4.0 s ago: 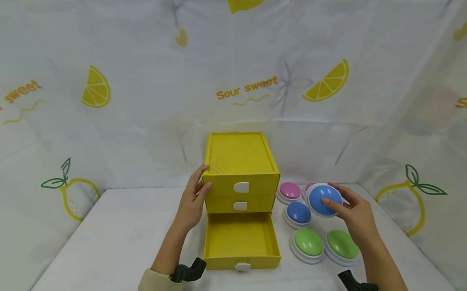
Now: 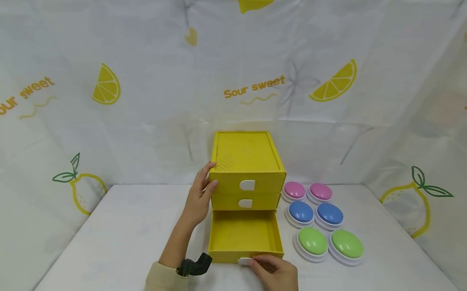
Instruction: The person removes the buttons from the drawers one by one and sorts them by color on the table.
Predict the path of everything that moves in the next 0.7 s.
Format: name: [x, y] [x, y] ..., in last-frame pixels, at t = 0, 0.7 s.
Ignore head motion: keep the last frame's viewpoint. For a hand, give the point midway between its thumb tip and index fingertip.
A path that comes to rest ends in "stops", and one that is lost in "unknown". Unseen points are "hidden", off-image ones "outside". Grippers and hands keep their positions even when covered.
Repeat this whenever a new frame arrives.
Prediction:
yellow drawer with white handle: [245, 238] [245, 220]
right hand: [255, 261] [254, 229]

